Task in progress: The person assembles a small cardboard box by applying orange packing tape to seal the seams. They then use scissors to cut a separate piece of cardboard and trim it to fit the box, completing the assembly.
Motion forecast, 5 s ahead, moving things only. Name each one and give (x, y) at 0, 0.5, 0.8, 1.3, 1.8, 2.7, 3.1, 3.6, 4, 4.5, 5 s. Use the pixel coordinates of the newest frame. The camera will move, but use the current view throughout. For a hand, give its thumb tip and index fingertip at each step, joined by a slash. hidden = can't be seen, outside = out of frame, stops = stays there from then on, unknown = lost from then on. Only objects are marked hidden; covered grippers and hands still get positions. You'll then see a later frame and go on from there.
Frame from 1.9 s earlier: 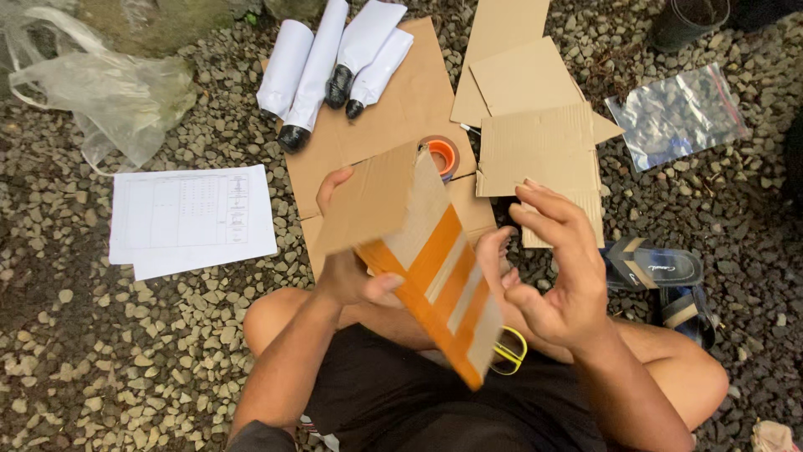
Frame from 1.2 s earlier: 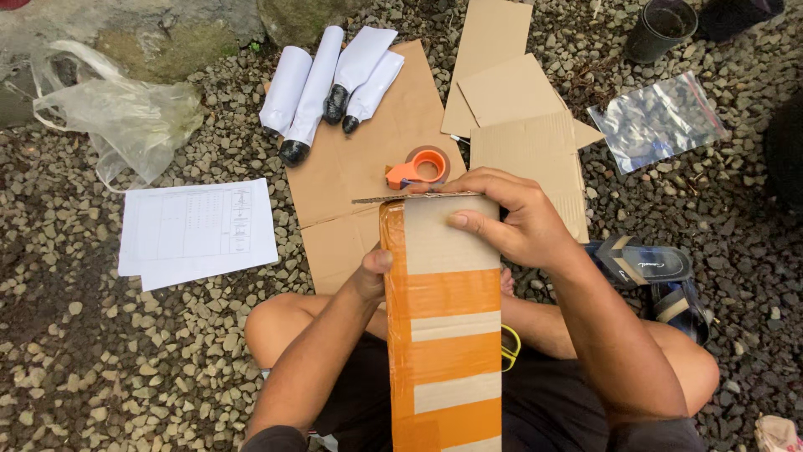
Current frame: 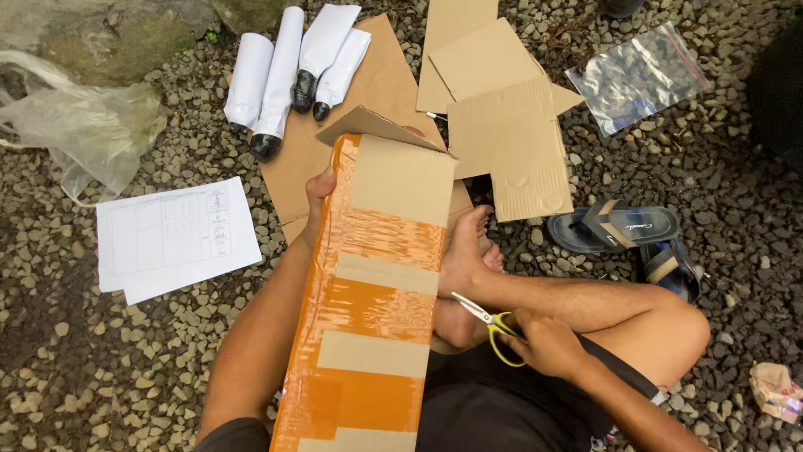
cardboard box with orange tape: (370, 295) (388, 310) (403, 308) (416, 308) (419, 306) (429, 303) (435, 304) (437, 306) (416, 285) (450, 305) (419, 244)
small cardboard end piece: (376, 127) (398, 149) (412, 142) (430, 141) (436, 142) (449, 139) (462, 136) (463, 140) (423, 111) (438, 163) (408, 146)
yellow-handled scissors: (493, 324) (577, 289) (578, 205) (575, 202) (576, 199) (561, 189) (563, 183) (560, 178) (606, 159) (568, 160) (603, 198)
left hand: (329, 170)/(378, 157) (335, 202)/(397, 177) (354, 195)/(414, 173) (371, 191)/(430, 179) (374, 201)/(437, 183) (391, 190)/(450, 188) (409, 196)/(469, 198) (412, 195)/(470, 203) (378, 172)/(438, 167) (430, 238)/(437, 153) (438, 217)/(359, 126)
right hand: (505, 341)/(514, 332) (557, 302)/(567, 269) (554, 256)/(581, 185) (550, 253)/(589, 189) (566, 218)/(596, 195) (561, 207)/(589, 185) (569, 204)/(580, 175) (566, 196)/(593, 176) (605, 191)/(623, 159) (496, 178)/(516, 146) (553, 218)/(546, 186)

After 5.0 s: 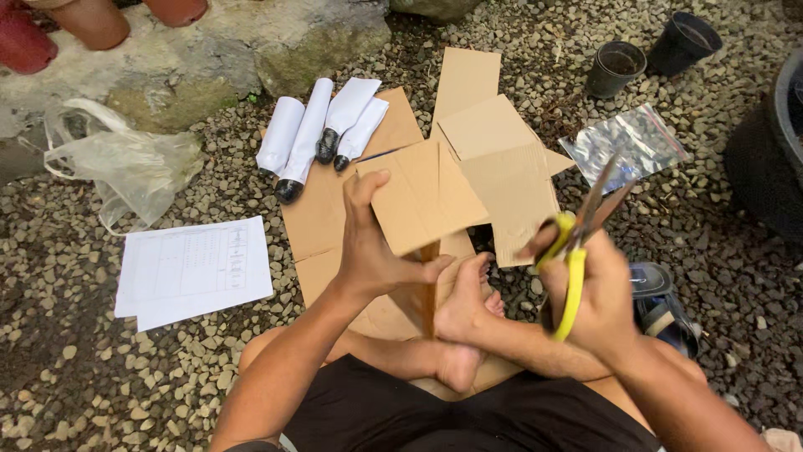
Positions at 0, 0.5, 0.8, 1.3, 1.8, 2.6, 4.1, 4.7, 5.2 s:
cardboard box with orange tape: (427, 279) (380, 291) (385, 290) (388, 287) (391, 287) (394, 285) (405, 284) (407, 279) (403, 273)
small cardboard end piece: (420, 195) (401, 228) (407, 232) (410, 234) (411, 234) (405, 236) (412, 242) (418, 244) (415, 233)
yellow-handled scissors: (577, 239) (472, 327) (457, 313) (463, 306) (459, 303) (465, 302) (454, 241) (449, 240) (500, 247)
left hand: (444, 257)/(382, 176) (416, 241)/(373, 237) (411, 245)/(380, 240) (415, 244)/(383, 238) (412, 245)/(387, 242) (418, 245)/(390, 239) (436, 307)/(413, 254) (384, 288)/(422, 249) (424, 279)/(409, 236)
right hand: (544, 261)/(537, 233) (455, 349)/(450, 345) (440, 330)/(452, 344) (450, 325)/(451, 334) (442, 319)/(451, 335) (450, 319)/(454, 343) (439, 277)/(451, 241) (429, 274)/(442, 227) (455, 253)/(474, 237)

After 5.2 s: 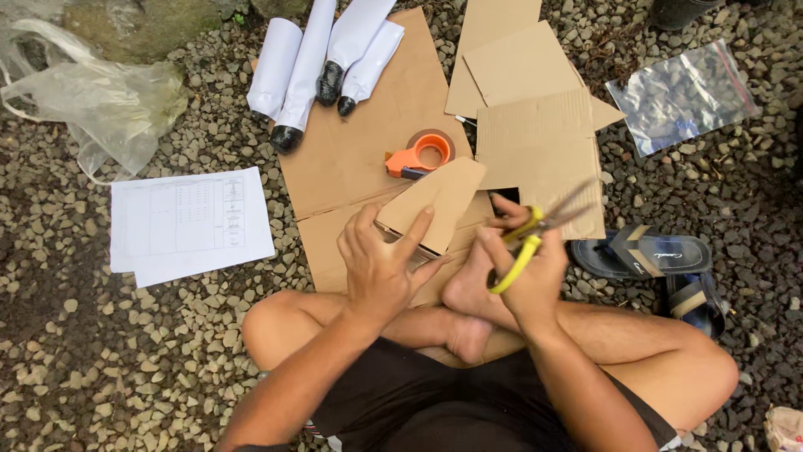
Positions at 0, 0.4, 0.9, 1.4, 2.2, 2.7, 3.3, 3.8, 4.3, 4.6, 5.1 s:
cardboard box with orange tape: (420, 251) (427, 256) (415, 267) (422, 270) (424, 276) (423, 272) (417, 280) (417, 254) (377, 226) (368, 214) (410, 286)
small cardboard end piece: (435, 205) (435, 205) (426, 211) (424, 213) (425, 218) (426, 216) (425, 218) (417, 196) (372, 175) (361, 164) (389, 112)
yellow-handled scissors: (537, 226) (492, 206) (478, 211) (494, 253) (458, 276) (458, 266) (458, 269) (468, 235) (414, 210) (413, 208) (556, 154)
left hand: (443, 256)/(429, 210) (440, 277)/(424, 211) (399, 235)/(412, 208) (400, 235)/(416, 204) (406, 243)/(412, 215) (409, 238)/(413, 213) (424, 280)/(413, 214) (451, 259)/(406, 192) (418, 241)/(366, 179) (393, 202)/(352, 164) (330, 158)/(380, 122)
right hand: (481, 230)/(505, 211) (441, 224)/(469, 215) (430, 237)/(454, 219) (467, 276)/(470, 273) (449, 297)/(475, 313) (448, 288)/(457, 302) (452, 286)/(454, 314) (446, 283)/(453, 205) (393, 255)/(394, 187) (381, 250)/(393, 181) (540, 184)/(579, 150)

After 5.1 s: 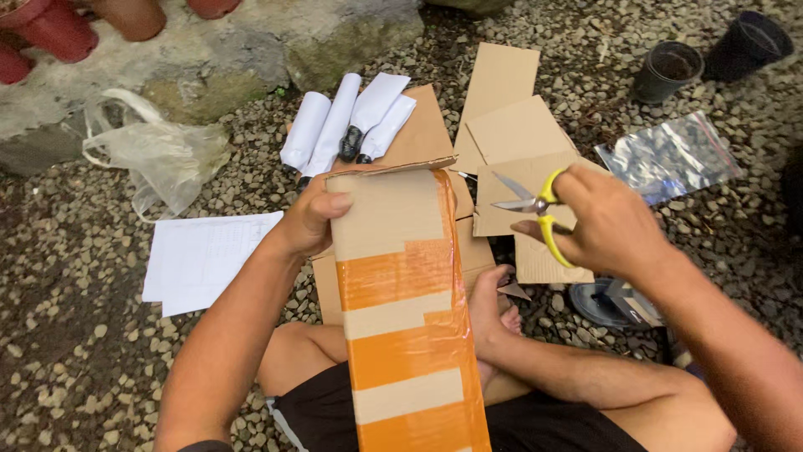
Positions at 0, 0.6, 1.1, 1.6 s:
cardboard box with orange tape: (408, 314) (445, 333) (449, 333) (458, 333)
small cardboard end piece: (395, 167) (451, 181) (455, 180) (470, 186)
yellow-handled scissors: (537, 205) (542, 194) (555, 197) (555, 194)
left hand: (345, 201)/(388, 176) (391, 211)/(442, 188) (399, 214)/(450, 191) (415, 214)/(460, 192)
right hand: (525, 230)/(556, 202) (541, 225)/(577, 185) (555, 218)/(600, 204) (565, 209)/(598, 189)

